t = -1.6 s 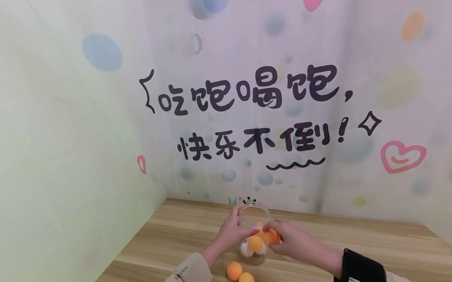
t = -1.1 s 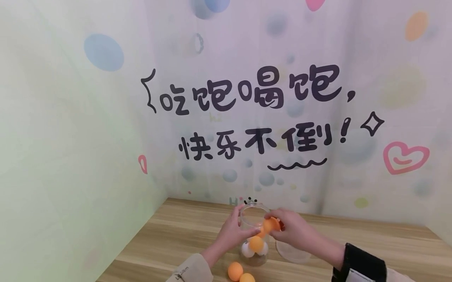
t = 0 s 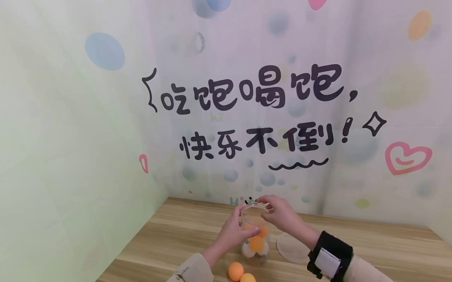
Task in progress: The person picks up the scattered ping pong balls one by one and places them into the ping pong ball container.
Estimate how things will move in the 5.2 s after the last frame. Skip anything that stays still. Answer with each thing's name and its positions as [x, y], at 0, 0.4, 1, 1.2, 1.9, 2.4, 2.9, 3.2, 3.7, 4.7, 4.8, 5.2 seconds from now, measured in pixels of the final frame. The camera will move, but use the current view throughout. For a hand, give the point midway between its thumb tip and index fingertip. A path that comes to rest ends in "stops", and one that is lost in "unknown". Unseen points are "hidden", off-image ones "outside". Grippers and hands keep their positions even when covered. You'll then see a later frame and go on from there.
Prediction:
orange ping pong ball: [256, 224] [249, 231] stops
orange ping pong ball: [236, 271] [236, 271] [236, 271] [236, 271] [236, 271] [236, 271] [236, 271] [236, 271] [234, 264] [229, 219] [230, 215] [239, 203]
left hand: [252, 215] [252, 215] [252, 215] [252, 215] [252, 214] [238, 231] [239, 272] [239, 272] [236, 266] [231, 218] [232, 214] [241, 202]
right hand: [259, 209] [266, 210] [259, 218] [259, 218] [259, 220] stops

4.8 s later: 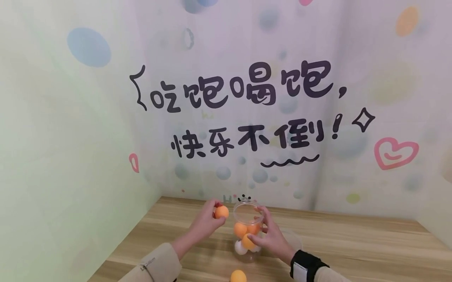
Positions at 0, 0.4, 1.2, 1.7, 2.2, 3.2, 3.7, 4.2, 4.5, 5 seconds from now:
orange ping pong ball: [222, 213] [230, 201] [243, 213] hidden hidden hidden hidden hidden hidden hidden
yellow-orange ping pong ball: [239, 278] [239, 278] [239, 278] [239, 278] [239, 278] [237, 277] [236, 272] [230, 251] [227, 234] [225, 215]
left hand: [223, 212] [232, 201] [246, 206] [235, 209] [237, 259] outside [240, 276] [232, 254] [230, 237] [228, 217]

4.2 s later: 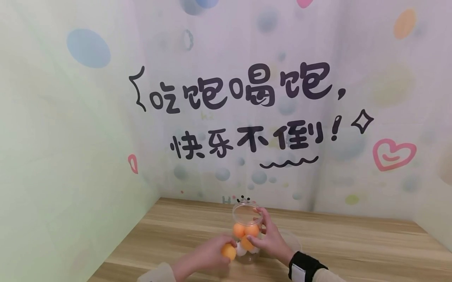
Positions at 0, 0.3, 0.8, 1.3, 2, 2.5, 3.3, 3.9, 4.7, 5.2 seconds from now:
yellow-orange ping pong ball: [229, 252] [226, 235] [223, 216] [231, 203] [245, 217] stops
left hand: [231, 255] [229, 238] [226, 218] [234, 203] [240, 203] [233, 206] outside outside outside [228, 275]

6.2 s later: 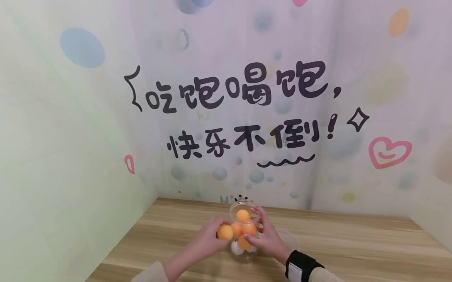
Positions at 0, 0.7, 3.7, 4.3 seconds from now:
yellow-orange ping pong ball: [225, 233] [230, 208] [237, 219] [237, 219]
orange ping pong ball: hidden hidden [230, 274] [233, 234]
left hand: [229, 234] [232, 206] [236, 280] [235, 236]

